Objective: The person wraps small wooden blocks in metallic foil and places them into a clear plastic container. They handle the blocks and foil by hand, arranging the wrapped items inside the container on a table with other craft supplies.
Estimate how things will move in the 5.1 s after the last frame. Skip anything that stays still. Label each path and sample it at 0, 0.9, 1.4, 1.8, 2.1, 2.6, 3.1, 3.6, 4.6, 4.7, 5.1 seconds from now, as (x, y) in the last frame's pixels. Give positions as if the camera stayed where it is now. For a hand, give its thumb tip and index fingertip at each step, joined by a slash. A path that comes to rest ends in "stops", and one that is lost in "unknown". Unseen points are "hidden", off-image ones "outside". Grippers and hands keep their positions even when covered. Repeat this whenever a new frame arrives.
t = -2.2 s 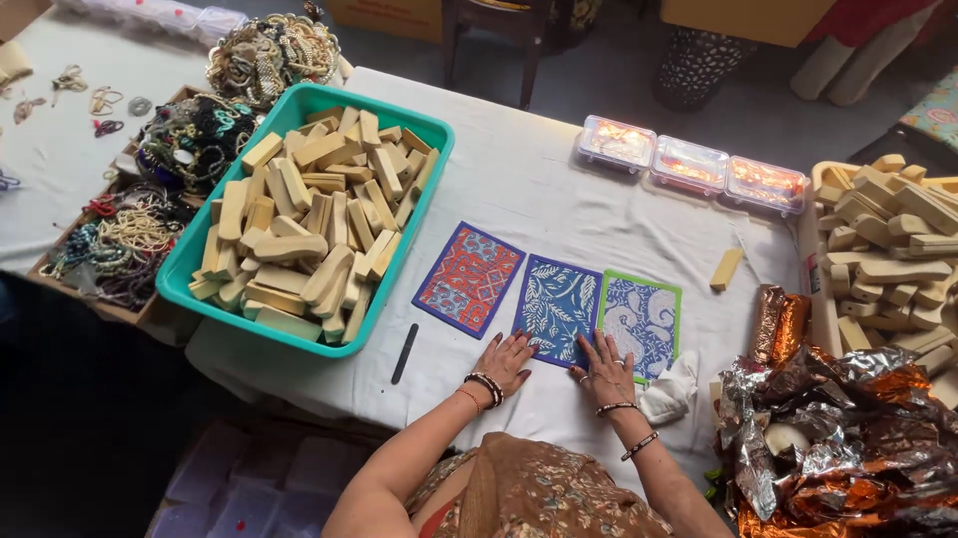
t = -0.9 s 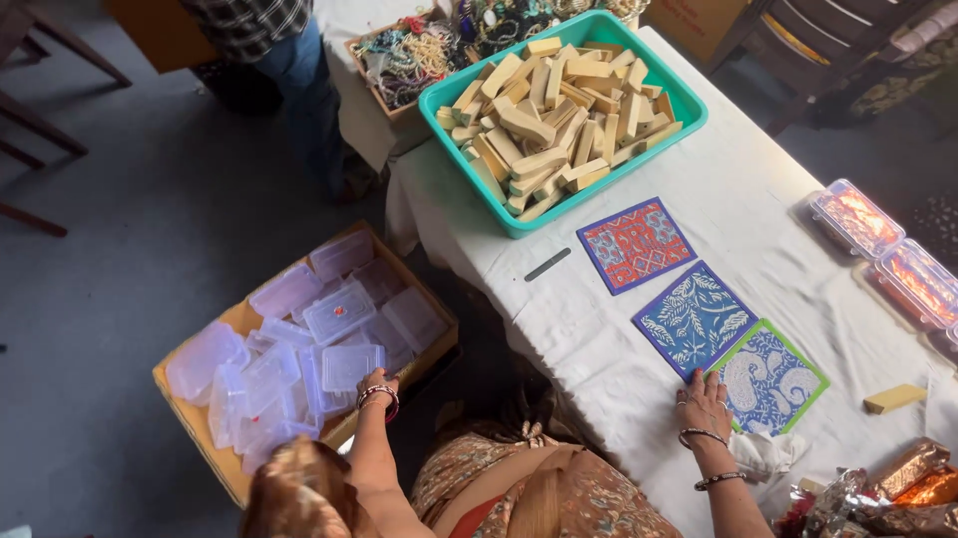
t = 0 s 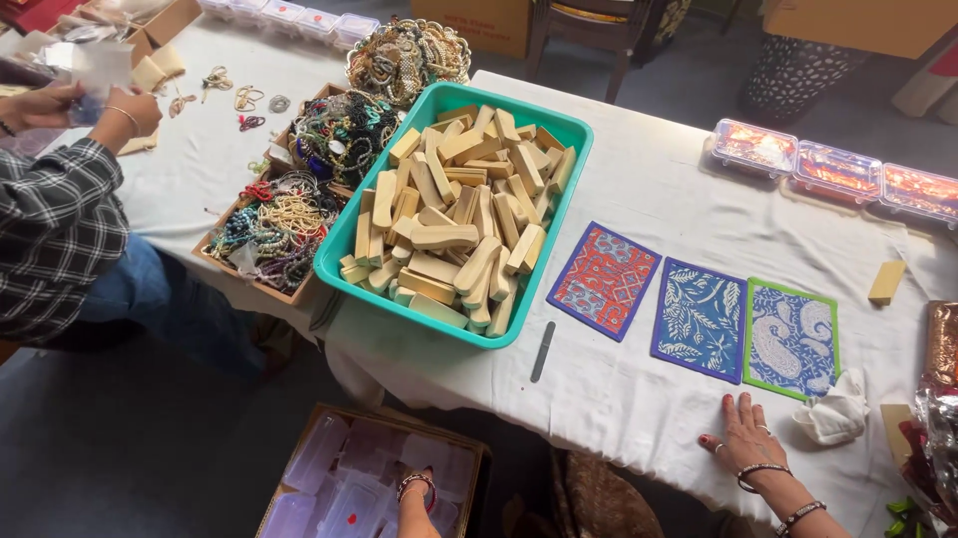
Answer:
clear plastic container with hinged lid: (419, 496) (494, 442) (545, 405) (664, 363) (659, 364) (736, 344) (723, 340) (724, 336) (791, 298) (789, 298) (760, 284)
white wiping cloth: (832, 409) (832, 409) (832, 409) (852, 416) (836, 407) (808, 318) (778, 304) (799, 307) (886, 311) (884, 308) (845, 333)
right hand: (697, 437)/(729, 392) (688, 440)/(720, 399) (710, 414)/(723, 400) (780, 424)/(798, 396) (792, 416)/(802, 398) (731, 361)/(737, 327) (702, 356)/(720, 320) (770, 308)/(763, 305) (848, 298)/(828, 290) (842, 295)/(822, 286) (799, 325)/(791, 303)

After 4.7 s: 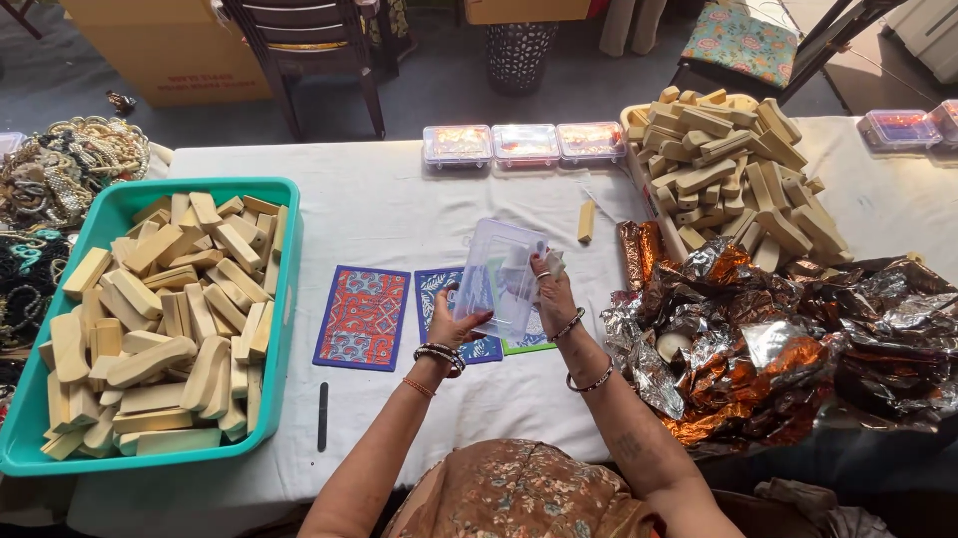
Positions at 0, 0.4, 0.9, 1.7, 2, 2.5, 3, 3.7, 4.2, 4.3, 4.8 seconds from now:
clear plastic container with hinged lid: (500, 278) (472, 277) (478, 290) (481, 284) (490, 285) (477, 279) (493, 309) (489, 314) (482, 300) (483, 302) (488, 306)
white wiping cloth: (552, 265) (537, 296) (535, 276) (534, 266) (541, 262) (536, 285) (520, 284) (515, 278) (481, 296) (475, 312) (515, 279)
left hand: (485, 308)/(459, 288) (449, 285)/(433, 268) (458, 298)/(444, 261) (447, 293)/(441, 277) (460, 294)/(439, 270) (456, 296)/(439, 281) (487, 295)/(476, 274) (469, 296)/(464, 285) (443, 285)/(461, 281) (448, 285)/(460, 279) (474, 302)/(466, 291)
right hand: (536, 258)/(527, 253) (518, 296)/(515, 274) (520, 276)/(524, 249) (539, 251)/(522, 253) (547, 242)/(528, 247) (539, 268)/(525, 265) (511, 276)/(518, 250) (506, 272)/(509, 256) (498, 334)/(481, 305) (498, 330)/(481, 301) (507, 270)/(513, 250)

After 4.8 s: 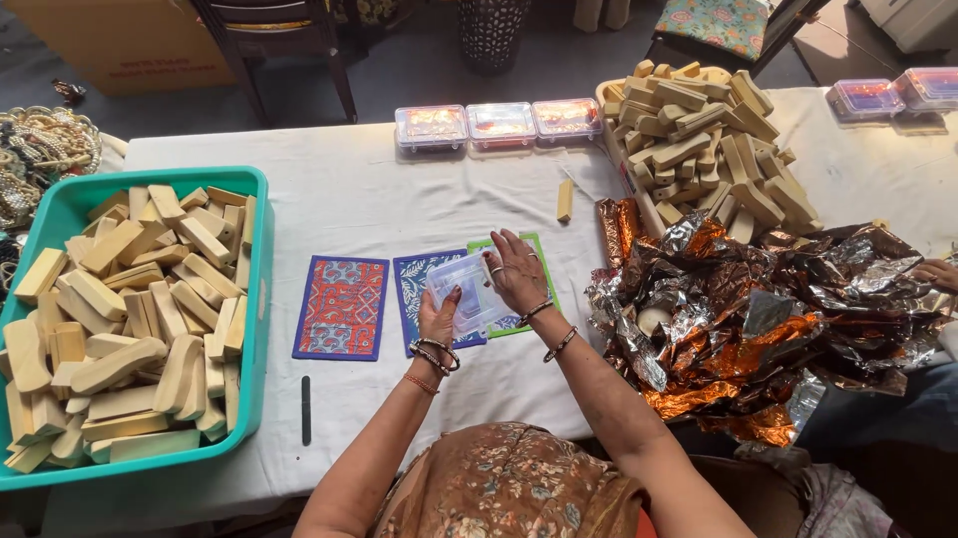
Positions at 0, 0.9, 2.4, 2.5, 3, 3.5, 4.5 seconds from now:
clear plastic container with hinged lid: (470, 293) (461, 287) (446, 320) (447, 321) (437, 328) (451, 319) (451, 304)
white wiping cloth: (495, 265) (565, 322) stops
left hand: (456, 289)/(447, 278) (458, 327)/(423, 283) (431, 325)/(411, 310) (432, 330)/(408, 313) (430, 345)/(408, 324) (432, 340)/(407, 304) (445, 331)/(451, 311)
right hand: (487, 255)/(493, 235) (490, 311)/(505, 277) (463, 347)/(461, 326) (457, 355)/(457, 336) (463, 335)/(464, 320) (513, 247)/(506, 256) (548, 238)/(559, 222)

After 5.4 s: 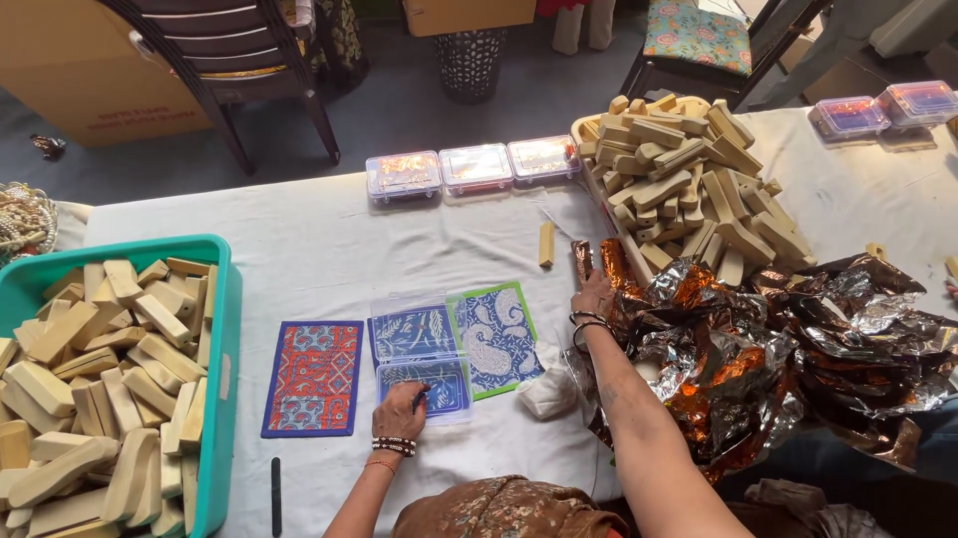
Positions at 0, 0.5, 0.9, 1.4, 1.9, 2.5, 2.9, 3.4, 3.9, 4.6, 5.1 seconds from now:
brown foil-wrapped block: (584, 269) (582, 272) (588, 276) (468, 308) (430, 395) (427, 404) stops
orange foil-wrapped block: (614, 265) (614, 265) (614, 265) (614, 265) (614, 265) (614, 265) (610, 263) (596, 266) (614, 269) (458, 304) (431, 342)
left hand: (421, 397)/(424, 388) (420, 398)/(422, 382) (419, 400)/(419, 381) (422, 401)/(416, 381) (413, 397)/(385, 366) (400, 401)/(400, 393) (378, 404)/(365, 380) (374, 405)/(359, 386) (370, 414)/(356, 395) (415, 349)/(397, 315) (411, 344)/(389, 301)
right hand: (583, 293)/(595, 275) (588, 296)/(597, 277) (577, 293)/(601, 284) (492, 312)/(480, 311) (436, 381)/(431, 378) (450, 359)/(451, 356) (588, 281)/(604, 265) (596, 284)/(610, 272) (603, 287)/(624, 278) (489, 307)/(476, 304) (459, 328)/(446, 325)

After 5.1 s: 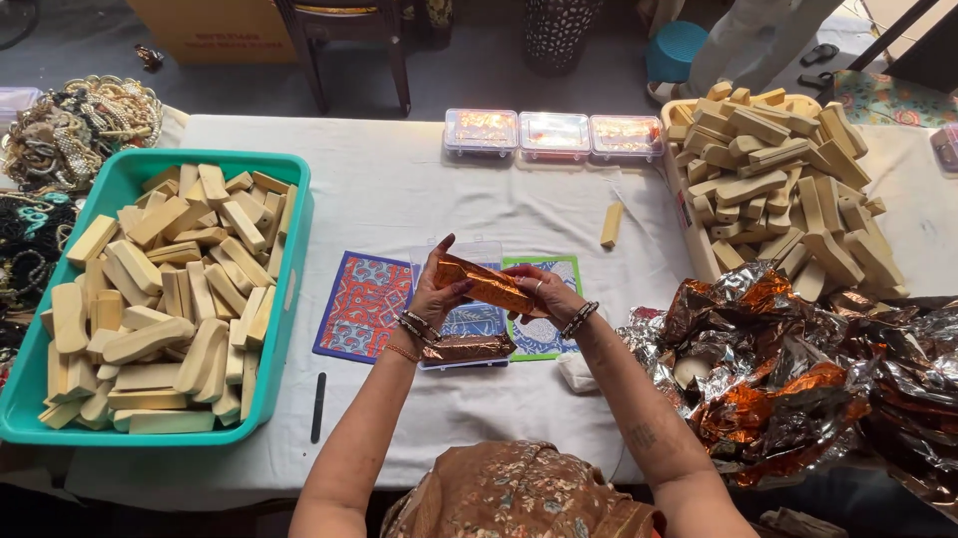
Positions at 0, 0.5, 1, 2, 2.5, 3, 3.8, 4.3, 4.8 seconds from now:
white wiping cloth: (578, 372) (578, 372) (578, 372) (578, 372) (578, 372) (578, 372) (591, 356) (453, 315) (484, 296)
brown foil-wrapped block: (467, 350) (467, 350) (467, 350) (467, 350) (471, 344) (468, 346) (474, 347) (483, 333) (462, 352)
orange foil-wrapped block: (488, 285) (467, 319) (460, 324) (464, 324) (469, 322) (466, 324) (470, 326) (481, 312) (450, 328)
left hand: (470, 283)/(455, 238) (448, 317)/(443, 309) (442, 321)/(441, 319) (400, 271)/(425, 278) (443, 346)/(437, 314) (448, 347)/(420, 319) (455, 342)/(440, 310) (465, 360)/(420, 309) (470, 376)/(422, 313)
right hand: (517, 278)/(504, 273) (486, 323)/(482, 301) (484, 328)/(477, 310) (504, 313)/(502, 307) (508, 328)/(520, 319) (506, 336)/(514, 323) (564, 365)/(569, 339) (449, 335)/(446, 307) (462, 324)/(464, 292)

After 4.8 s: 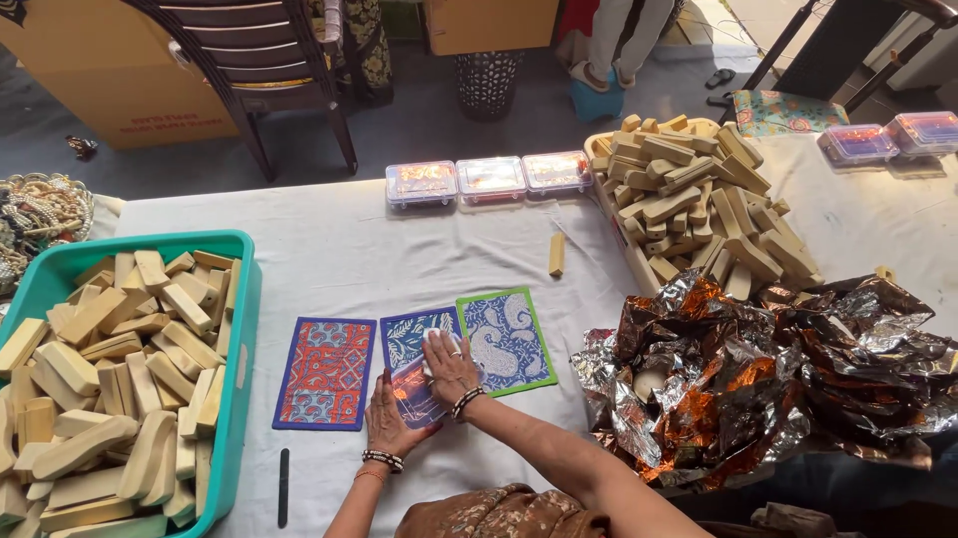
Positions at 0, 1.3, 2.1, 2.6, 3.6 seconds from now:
clear plastic container with hinged lid: (424, 389) (439, 369) (434, 378) (441, 374) (451, 363)
white wiping cloth: (439, 344) (452, 318) (446, 330) (475, 326) (406, 367)
brown foil-wrapped block: (430, 402) (445, 381) (439, 391) (447, 386) (460, 373)
orange foil-wrapped block: (413, 380) (430, 358) (424, 369) (433, 364) (446, 353)
left hand: (440, 426)/(383, 369) (449, 413)/(396, 351) (449, 415)/(392, 356) stops
right hand: (425, 374)/(422, 342) (443, 329)/(449, 305) (431, 348)/(437, 318) (455, 346)/(454, 319) (401, 386)/(397, 356)

